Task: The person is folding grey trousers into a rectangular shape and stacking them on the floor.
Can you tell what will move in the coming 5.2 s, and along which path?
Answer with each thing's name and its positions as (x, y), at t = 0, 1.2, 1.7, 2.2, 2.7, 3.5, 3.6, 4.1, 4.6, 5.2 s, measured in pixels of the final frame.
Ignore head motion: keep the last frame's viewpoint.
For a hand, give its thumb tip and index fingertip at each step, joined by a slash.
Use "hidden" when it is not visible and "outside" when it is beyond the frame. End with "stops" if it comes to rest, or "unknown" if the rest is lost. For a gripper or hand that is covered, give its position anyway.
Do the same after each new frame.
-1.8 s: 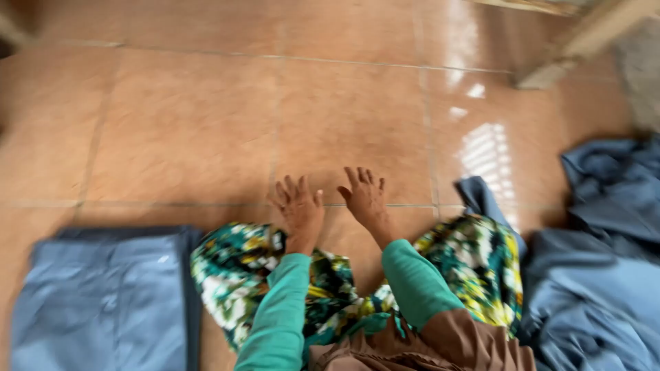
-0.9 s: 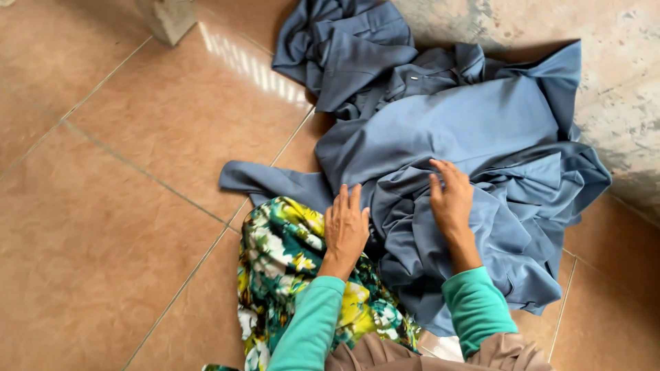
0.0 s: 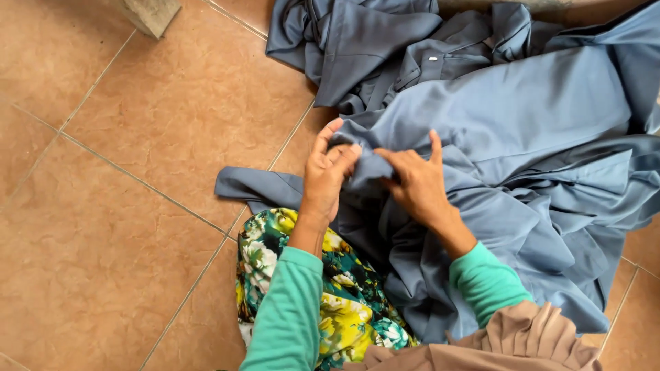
grey trousers: (490, 118) (420, 105) (431, 120) (439, 119) (454, 117) (424, 132) (417, 140) (413, 141) (407, 144) (387, 151)
left hand: (356, 150)/(338, 123) (229, 185)/(223, 177) (300, 196)/(292, 177) (344, 224)/(344, 187) (332, 206)/(320, 176) (286, 204)/(283, 174) (239, 194)/(255, 189) (265, 205)/(259, 208) (254, 222)/(260, 229) (226, 223)/(223, 234)
right hand: (385, 181)/(380, 148) (371, 60)/(380, 64) (378, 70)/(384, 88) (335, 172)/(310, 143) (371, 103)/(376, 88) (396, 99)/(405, 88) (369, 127)/(378, 109) (321, 165)/(332, 138) (284, 217)/(283, 194) (255, 236)/(249, 226)

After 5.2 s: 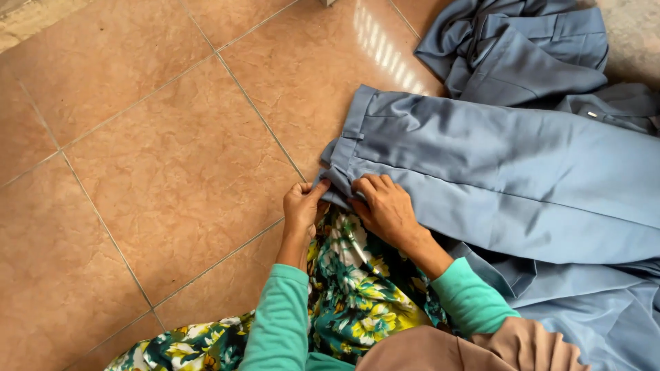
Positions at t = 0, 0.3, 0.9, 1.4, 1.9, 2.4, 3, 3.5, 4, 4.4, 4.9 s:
grey trousers: (505, 175) (480, 176) (414, 169) (302, 179) (265, 194) (217, 224) (199, 236) (141, 275) (122, 282) (115, 286) (130, 279)
left hand: (327, 180)/(316, 189) (297, 169)/(292, 178) (249, 202)/(236, 196) (130, 287)/(111, 291) (212, 255)/(231, 260) (137, 311)/(156, 313) (204, 250)/(226, 255) (100, 336)/(125, 325) (139, 307)/(145, 321) (136, 305)/(146, 317) (140, 299)/(150, 309)
right hand: (353, 202)/(355, 190) (324, 196)/(327, 183) (271, 217)/(262, 214) (268, 249)/(249, 242) (252, 269)/(237, 256) (262, 259)/(253, 258) (267, 251)/(257, 248) (255, 265)/(246, 251) (238, 224)/(219, 198) (227, 207)/(218, 199) (287, 169)/(274, 172)

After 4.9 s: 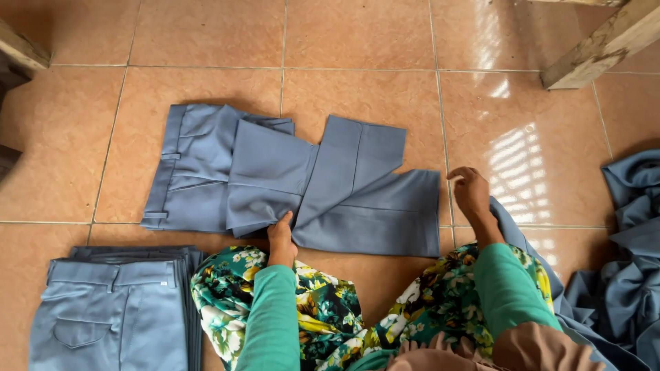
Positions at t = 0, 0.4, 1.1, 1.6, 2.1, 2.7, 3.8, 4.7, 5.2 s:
grey trousers: (289, 185) (291, 180) (290, 169) (295, 173) (306, 183) (310, 184) (310, 188) (311, 185) (315, 188)
left hand: (292, 205)/(279, 217) (303, 199)/(290, 211) (314, 196)/(300, 208) (310, 192)/(297, 203) (302, 220)/(305, 233) (319, 237)/(321, 226) (326, 240)/(325, 239) (325, 245)/(321, 244) (337, 227)/(328, 204)
right hand: (459, 183)/(446, 178) (378, 138)/(372, 118) (387, 121)/(379, 109) (453, 190)/(454, 168) (448, 211)/(451, 209) (436, 221)/(448, 221) (445, 220)/(459, 212) (441, 203)/(462, 205) (442, 203)/(451, 195)

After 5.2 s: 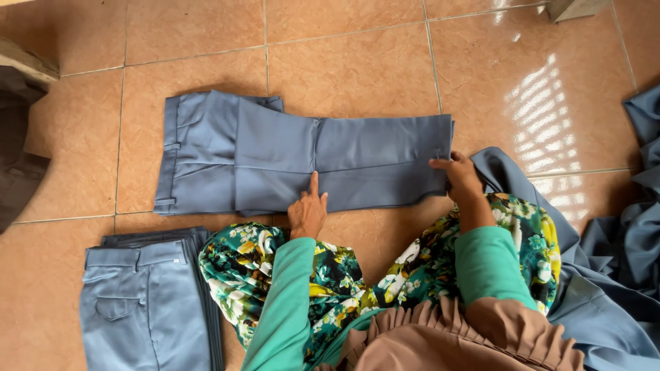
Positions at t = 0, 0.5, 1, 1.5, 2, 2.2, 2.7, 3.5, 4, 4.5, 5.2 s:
grey trousers: (299, 160) (342, 158) (329, 153) (304, 158) (302, 157) (304, 152) (297, 144) (301, 147) (304, 154) (317, 159) (357, 167)
left hand: (324, 196)/(314, 174) (403, 190)/(394, 166) (389, 169)/(392, 162) (313, 181)/(308, 179) (365, 185)/(361, 163) (335, 173)/(323, 154) (329, 138)/(322, 122) (349, 161)/(338, 140) (335, 192)/(321, 173) (350, 196)/(338, 182) (337, 167)/(362, 168)
right hand: (430, 162)/(441, 153) (523, 158)/(515, 137) (429, 144)/(437, 111) (399, 158)/(398, 143) (371, 174)/(373, 153) (421, 151)/(436, 136) (423, 129)/(434, 113) (391, 142)/(399, 119) (447, 158)/(458, 145) (470, 157)/(472, 141) (377, 172)/(383, 142)

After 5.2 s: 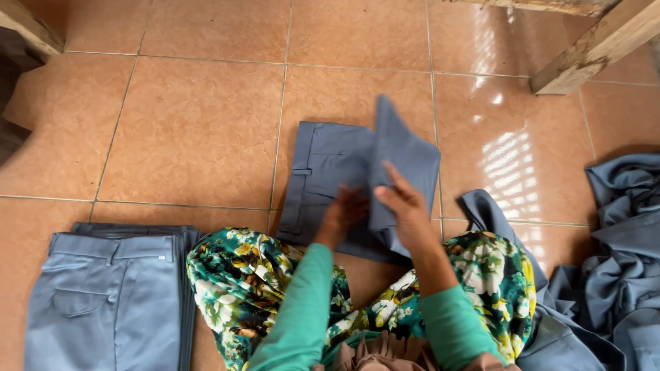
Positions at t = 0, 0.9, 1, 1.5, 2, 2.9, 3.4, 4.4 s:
grey trousers: (359, 185) (352, 192) (352, 191) (354, 187) (352, 185) (347, 181) (345, 180) (351, 191)
left hand: (337, 184)/(358, 189) (291, 223)/(289, 217) (299, 221)/(290, 219) (306, 206)/(293, 180) (320, 206)/(307, 187) (317, 208)/(305, 188) (315, 209)/(303, 189) (313, 214)/(281, 206)
right hand: (383, 191)/(390, 166) (373, 211)/(380, 190) (377, 205)/(381, 186) (335, 220)/(332, 201) (390, 187)/(403, 170) (376, 155)/(382, 136) (356, 200)/(360, 177) (375, 241)/(389, 210)

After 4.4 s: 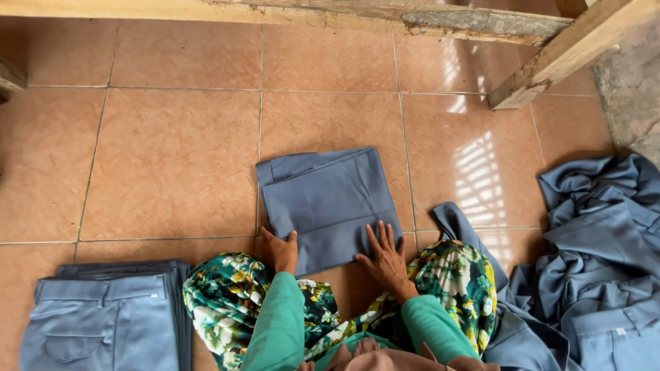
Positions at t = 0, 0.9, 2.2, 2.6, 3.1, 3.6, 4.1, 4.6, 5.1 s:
grey trousers: (330, 209) (348, 206) (351, 200) (348, 190) (346, 189) (347, 188) (353, 195) (346, 201) (346, 209)
left hand: (295, 233)/(262, 228) (352, 197)/(327, 175) (297, 237)/(289, 233) (306, 237)/(296, 234) (297, 232)/(293, 240) (294, 232)/(288, 233) (290, 234)/(289, 234) (283, 232)/(273, 223) (340, 253)/(331, 261)
right hand: (356, 257)/(368, 226) (365, 249)/(363, 243) (373, 215)/(377, 204) (317, 140)/(323, 131) (330, 124)/(339, 128) (326, 127)/(332, 131) (331, 140)/(335, 136) (387, 246)/(404, 231) (369, 264)/(382, 255)

